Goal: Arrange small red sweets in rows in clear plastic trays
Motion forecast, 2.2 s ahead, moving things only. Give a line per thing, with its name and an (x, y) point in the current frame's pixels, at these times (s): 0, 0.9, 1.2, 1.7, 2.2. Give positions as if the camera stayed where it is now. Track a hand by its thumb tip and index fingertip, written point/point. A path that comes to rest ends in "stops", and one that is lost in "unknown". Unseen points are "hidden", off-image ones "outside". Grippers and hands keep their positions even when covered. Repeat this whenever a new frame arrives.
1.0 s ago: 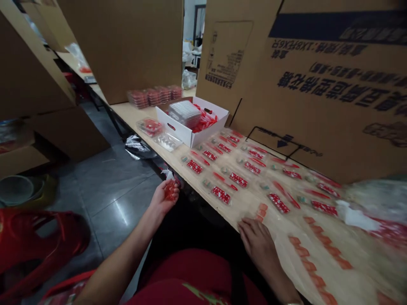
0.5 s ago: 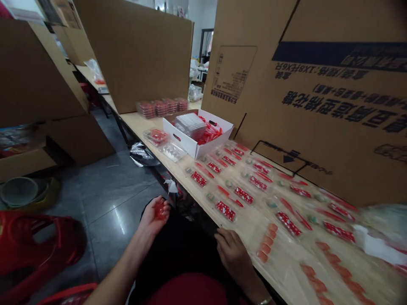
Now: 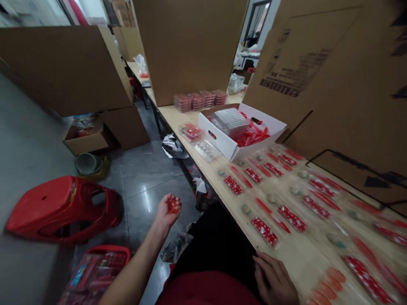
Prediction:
handful of small red sweets: (173, 205) (203, 194) (207, 194) (201, 192) (180, 203)
left hand: (174, 195)/(173, 198) (206, 182)/(204, 188) (210, 182)/(210, 187) (202, 182)/(202, 186) (179, 191)/(178, 195)
right hand: (258, 266)/(251, 257) (267, 264)/(258, 257) (267, 262)/(255, 258) unknown

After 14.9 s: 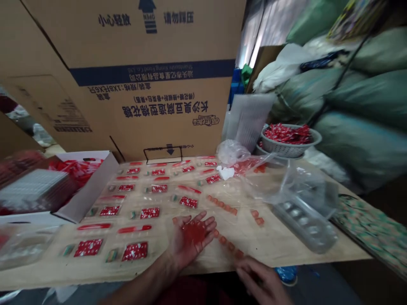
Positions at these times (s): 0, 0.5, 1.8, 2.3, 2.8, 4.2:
handful of small red sweets: (194, 232) (195, 238) (200, 252) (182, 232) (167, 215) (169, 201)
left hand: (194, 217)/(204, 214) (202, 223)/(206, 222) (214, 236)/(211, 245) unknown
right hand: (237, 267)/(234, 278) (210, 234)/(212, 235) (211, 248)/(207, 243) (178, 169)/(178, 167) (168, 157)/(167, 156) (154, 107)/(160, 111)

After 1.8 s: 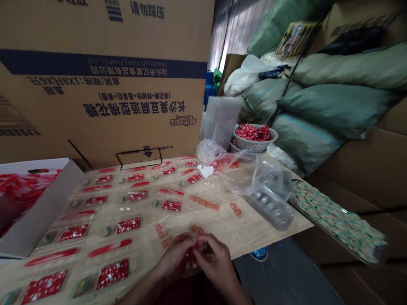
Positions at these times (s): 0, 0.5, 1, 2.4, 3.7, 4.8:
handful of small red sweets: (187, 257) (167, 241) (148, 226) (150, 210) (186, 224) (191, 229)
right hand: (198, 249)/(193, 245) (157, 174)/(157, 172) (145, 163)/(143, 162) (123, 106)/(131, 111) (241, 209)/(239, 213) (198, 219)/(194, 216)

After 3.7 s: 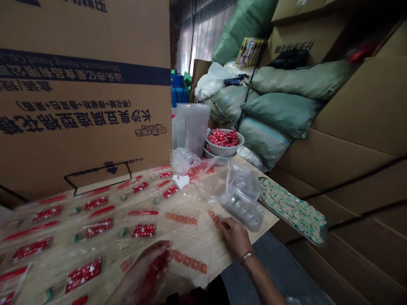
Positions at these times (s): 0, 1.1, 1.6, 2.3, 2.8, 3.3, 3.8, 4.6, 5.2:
handful of small red sweets: (159, 263) (165, 269) (166, 266) (170, 278) (174, 288) (170, 277) (172, 280) (173, 284) (171, 273)
small red sweet: hidden (168, 249) (177, 244) (180, 256) (187, 264) (180, 255) (181, 259) (185, 261) (223, 228)
left hand: (169, 245)/(172, 245) (166, 228)/(180, 245) (178, 246)/(179, 246) (184, 256)/(179, 265) (191, 268)/(186, 273) (182, 255)/(181, 264) (184, 261)/(180, 274) (190, 262)/(184, 274) (184, 253)/(181, 265)
right hand: (220, 222)/(218, 226) (174, 251)/(169, 249) (178, 247)/(176, 244) (182, 262)/(186, 261) (189, 270)/(186, 264) (182, 259)/(178, 255) (185, 263)/(182, 261) (189, 266)/(187, 256) (228, 237)/(224, 237)

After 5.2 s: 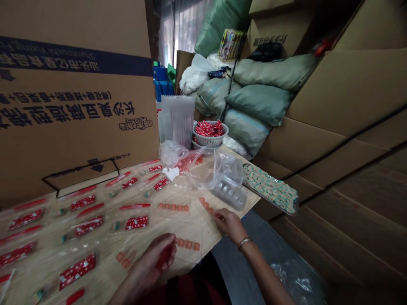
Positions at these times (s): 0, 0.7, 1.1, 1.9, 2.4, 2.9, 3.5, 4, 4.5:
handful of small red sweets: (165, 255) (159, 246) (157, 260) hidden hidden (162, 265) (161, 254) (163, 249) (157, 252)
small red sweet: (212, 212) (211, 220) stops
small red sweet: hidden hidden (167, 240) (168, 246) (169, 250) (219, 230) (217, 224) (211, 231) (211, 231)
left hand: (176, 236)/(174, 247) (152, 223)/(167, 224) (167, 240)/(166, 237) unknown
right hand: (217, 219)/(213, 220) (170, 255)/(166, 256) (172, 245)/(174, 242) unknown

